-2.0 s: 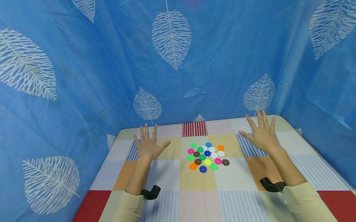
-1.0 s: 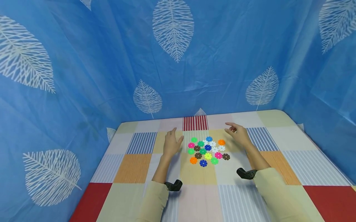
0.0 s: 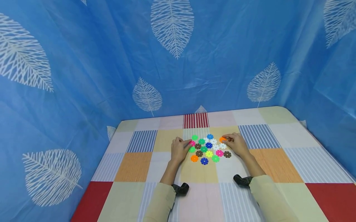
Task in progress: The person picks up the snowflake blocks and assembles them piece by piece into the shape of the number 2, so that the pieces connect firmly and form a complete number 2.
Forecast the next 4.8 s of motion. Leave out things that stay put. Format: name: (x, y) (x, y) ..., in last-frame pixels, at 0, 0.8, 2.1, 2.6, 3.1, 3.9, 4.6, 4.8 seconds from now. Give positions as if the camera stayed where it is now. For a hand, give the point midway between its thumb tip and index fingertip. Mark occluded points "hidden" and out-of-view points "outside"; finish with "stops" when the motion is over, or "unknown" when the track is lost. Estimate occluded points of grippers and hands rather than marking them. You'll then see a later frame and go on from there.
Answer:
pink snowflake block: (192, 143) (186, 142) (194, 136) (199, 137) (199, 138) (195, 140) (196, 145) (196, 146)
orange snowflake block: (222, 140) (226, 138) (214, 132) (207, 137) (206, 138) (201, 139) (201, 144) (202, 144)
left hand: (193, 143) (186, 141) (194, 135) (200, 136) (200, 138) (197, 139) (197, 145) (197, 145)
right hand: (225, 140) (227, 138) (217, 134) (210, 138) (208, 141) (209, 138) (210, 146) (211, 146)

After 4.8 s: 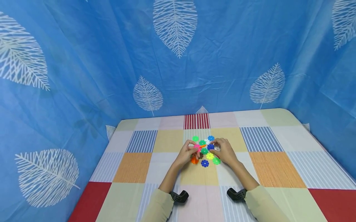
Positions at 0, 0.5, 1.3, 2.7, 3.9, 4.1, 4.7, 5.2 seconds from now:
pink snowflake block: (197, 148) (197, 148) (198, 150) (187, 156) (189, 158) (190, 159) (186, 155) (185, 156)
orange snowflake block: (203, 146) (203, 146) (202, 148) (189, 150) (192, 152) (192, 153) (186, 150) (186, 152)
dark blue snowflake block: (211, 147) (209, 143) (207, 145) (192, 147) (196, 149) (196, 150) (189, 147) (189, 148)
brown snowflake block: (200, 156) (200, 156) (200, 156) (200, 155) (200, 148) (200, 148) (193, 144) (192, 145)
left hand: (198, 147) (199, 146) (200, 149) (192, 147) (196, 149) (196, 150) (190, 144) (191, 144)
right hand: (212, 148) (212, 142) (209, 145) (200, 156) (203, 150) (202, 151) (200, 146) (201, 147)

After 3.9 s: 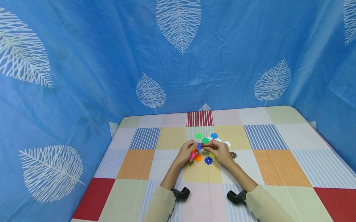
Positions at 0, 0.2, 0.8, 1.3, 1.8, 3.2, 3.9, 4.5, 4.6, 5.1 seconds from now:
pink snowflake block: (192, 156) (193, 157) (189, 153) (188, 154) (188, 155) (187, 165) (185, 164) (186, 166) stops
orange snowflake block: (195, 150) (195, 151) (189, 148) (189, 150) hidden (187, 160) (184, 158) (186, 161) stops
dark blue snowflake block: (199, 147) (199, 147) (192, 145) (192, 146) (193, 148) (190, 154) stops
brown snowflake block: (203, 146) (203, 146) (196, 142) (195, 143) (197, 145) (193, 150) (189, 148) hidden hidden hidden
brown snowflake block: (201, 146) (201, 146) (201, 146) (203, 144) (203, 145) (197, 148) (193, 145) (196, 148) (196, 149) (193, 148)
orange snowflake block: (198, 158) (198, 158) (198, 158) (198, 158) (198, 158) (198, 158) (203, 150) (201, 148) (201, 148) (198, 144)
left hand: (199, 147) (199, 148) (193, 142) (194, 142) (195, 144) (196, 145) (192, 144) (195, 146) (196, 147) (196, 142)

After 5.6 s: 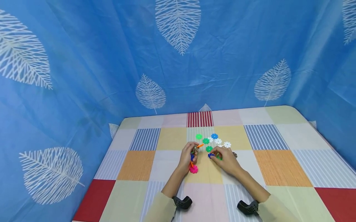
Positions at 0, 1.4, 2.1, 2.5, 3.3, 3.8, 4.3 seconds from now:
pink snowflake block: (194, 169) (194, 172) (202, 174) (203, 175) (202, 176) stops
orange snowflake block: (192, 164) (193, 168) (198, 170) (198, 171) stops
dark blue snowflake block: (192, 158) hidden (194, 165) (193, 167) stops
brown snowflake block: (196, 150) (197, 155) (192, 155) (193, 158) hidden hidden hidden
orange snowflake block: (200, 146) (201, 150) (196, 149) (195, 151) (196, 153) (198, 154) (194, 152)
dark blue snowflake block: (211, 155) (208, 150) (199, 145) (199, 147) (201, 149) (202, 151) (198, 148)
yellow snowflake block: hidden hidden (213, 154) (213, 153) (208, 149) (208, 152) (203, 147)
left hand: (198, 145) (201, 148) (195, 149) (197, 146) (200, 150) (201, 152) (197, 149)

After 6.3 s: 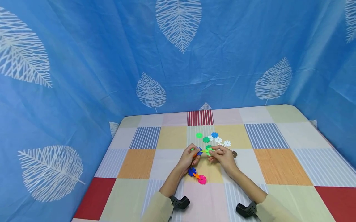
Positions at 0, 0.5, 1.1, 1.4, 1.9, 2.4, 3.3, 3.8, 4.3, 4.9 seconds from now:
pink snowflake block: (202, 179) (203, 182) (206, 182) (208, 184) (201, 177) (198, 174) (211, 179) (211, 181) stops
orange snowflake block: (196, 176) (198, 177) (200, 178) (202, 182) (195, 177) (192, 174) (205, 179) stops
dark blue snowflake block: (192, 172) (193, 174) (195, 175) (196, 179) (190, 176) (187, 174) (199, 178) (198, 180) stops
brown snowflake block: hidden hidden (192, 169) (193, 173) (185, 172) (182, 171) (194, 175) (193, 177) stops
brown snowflake block: (192, 164) (193, 164) (192, 164) (192, 168) (182, 168) (178, 167) (190, 171) (189, 173) stops
orange snowflake block: (195, 156) (196, 156) (196, 157) (194, 161) (182, 161) (178, 160) (190, 164) stops
dark blue snowflake block: (200, 152) (200, 152) (198, 153) (196, 155) (183, 156) (179, 155) (192, 158) stops
yellow snowflake block: (204, 151) (204, 151) (204, 151) (201, 153) (187, 151) (182, 150) (194, 153) stops
light green snowflake block: (209, 151) (209, 150) (209, 150) (206, 152) (191, 148) (185, 145) (198, 149) stops
light green snowflake block: hidden hidden hidden hidden hidden (195, 148) (204, 148) stops
left hand: (200, 151) (201, 152) (201, 149) (201, 150) (189, 149) (185, 147) (197, 149) stops
right hand: (212, 151) (212, 149) (212, 148) (209, 149) (199, 145) (195, 148) (206, 149) (205, 153) (211, 147) (210, 147)

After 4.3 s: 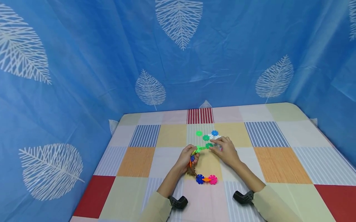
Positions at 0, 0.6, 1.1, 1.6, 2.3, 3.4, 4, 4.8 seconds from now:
pink snowflake block: (212, 179) (213, 180) (213, 179) (212, 179) (198, 175) (205, 176) (205, 179) (204, 180)
orange snowflake block: (206, 179) (207, 179) (206, 179) (206, 179) (191, 175) (199, 177) (198, 180) (197, 180)
dark blue snowflake block: (200, 179) (200, 179) (200, 179) (199, 179) (186, 175) (193, 177) (192, 180) (191, 181)
brown snowflake block: (195, 176) (195, 176) (195, 176) (194, 176) (181, 171) (187, 175) (187, 177) (186, 178)
brown snowflake block: (191, 171) (191, 172) (191, 171) (191, 171) (177, 167) (184, 170) (184, 173) (182, 173)
orange snowflake block: (191, 164) (190, 164) (191, 165) (190, 164) (176, 161) (184, 163) (184, 165) (181, 166)
dark blue snowflake block: (192, 158) (192, 159) (192, 159) (192, 158) (178, 155) (186, 157) (186, 159) (183, 161)
yellow snowflake block: (194, 152) (194, 153) (194, 153) (193, 153) (180, 149) (187, 152) (188, 154) (184, 155)
light green snowflake block: (198, 149) (197, 150) (198, 150) (197, 150) (183, 146) (191, 149) (192, 151) (188, 153)
light green snowflake block: (203, 148) (202, 148) (202, 149) (202, 148) (187, 145) (196, 148) (197, 150) (194, 150)
dark green snowflake block: (209, 146) (209, 147) (208, 148) (206, 147) (193, 144) (202, 147) (202, 150) (199, 149)
light green snowflake block: (199, 133) (199, 133) (199, 133) (199, 133) (199, 134) (209, 146) (208, 150) (205, 148)
left hand: (198, 149) (197, 149) (198, 149) (197, 149) (182, 146) (191, 148) stops
right hand: (211, 145) (211, 145) (210, 146) (210, 142) (200, 131) (210, 147) (209, 152) (207, 139)

